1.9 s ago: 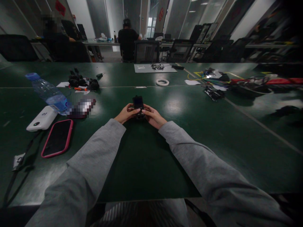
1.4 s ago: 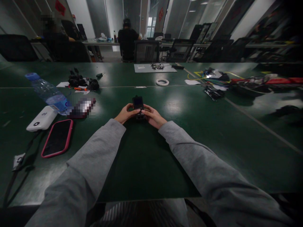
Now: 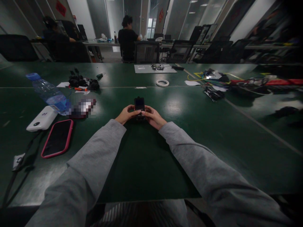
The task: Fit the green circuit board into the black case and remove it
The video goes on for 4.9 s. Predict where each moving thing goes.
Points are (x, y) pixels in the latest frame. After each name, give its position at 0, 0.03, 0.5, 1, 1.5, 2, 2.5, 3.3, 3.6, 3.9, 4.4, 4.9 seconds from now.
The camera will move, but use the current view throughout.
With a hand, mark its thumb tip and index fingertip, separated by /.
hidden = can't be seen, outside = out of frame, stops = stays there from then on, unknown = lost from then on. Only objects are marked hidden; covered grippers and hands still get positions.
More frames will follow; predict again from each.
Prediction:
green circuit board with small screen: (140, 108) (140, 108) (140, 106) (140, 103) (137, 105) hidden hidden (126, 107) (128, 108) (130, 109) (128, 108) (128, 110)
left hand: (140, 111)/(137, 108) (140, 111)/(137, 108) (139, 108)/(136, 105) (134, 104)/(134, 102) (130, 101)/(136, 103) (128, 101)/(138, 103) (128, 100)/(137, 103) (119, 102)/(131, 100) (123, 101)/(134, 102) (122, 99)/(137, 103) (130, 104)/(134, 103) (130, 107)/(134, 105)
right hand: (143, 112)/(143, 106) (143, 112)/(143, 106) (140, 111)/(147, 103) (146, 106)/(147, 104) (143, 105)/(138, 107) (132, 113)/(139, 103) (131, 115)/(139, 105) (139, 109)/(147, 100) (138, 110)/(146, 99) (138, 109)/(142, 101) (139, 108)/(141, 101) (140, 108)/(142, 101)

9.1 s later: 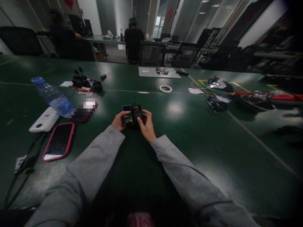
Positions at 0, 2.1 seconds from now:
black plastic case: (137, 115) (247, 136)
right hand: (139, 118)/(143, 111) (204, 118)/(210, 112)

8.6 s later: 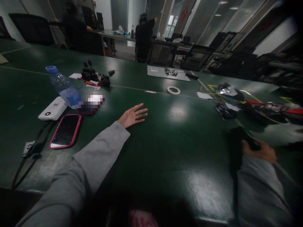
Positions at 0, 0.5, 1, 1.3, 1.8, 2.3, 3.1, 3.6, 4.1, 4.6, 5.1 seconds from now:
left hand: (137, 106)/(143, 104) (141, 111)/(142, 107) (143, 115)/(142, 108) (143, 116)/(143, 108) (143, 116)/(142, 108) (143, 115)/(142, 108) (140, 105)/(144, 109) (135, 103)/(139, 109) (142, 109)/(140, 107) (137, 104)/(141, 106) (137, 104)/(143, 106)

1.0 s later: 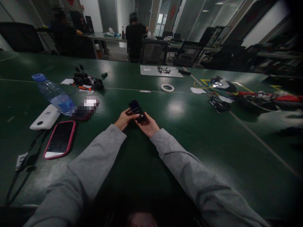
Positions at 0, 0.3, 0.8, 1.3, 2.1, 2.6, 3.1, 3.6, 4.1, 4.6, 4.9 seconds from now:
left hand: (138, 115)/(137, 109) (138, 117)/(137, 109) (138, 117)/(137, 109) (138, 116)/(136, 109) (134, 106)/(139, 110) (129, 104)/(134, 110) (137, 110)/(135, 108) (131, 105)/(135, 106) (131, 105)/(138, 107) (129, 105)/(135, 107) (127, 104)/(139, 108)
right hand: (144, 112)/(141, 113) (142, 113)/(141, 111) (142, 114)/(141, 110) (143, 114)/(141, 110) (144, 110)/(141, 112) (134, 121)/(140, 111) (140, 115)/(143, 110) (137, 119)/(141, 108) (143, 110)/(137, 114) (135, 118)/(142, 106) (134, 119)/(143, 106)

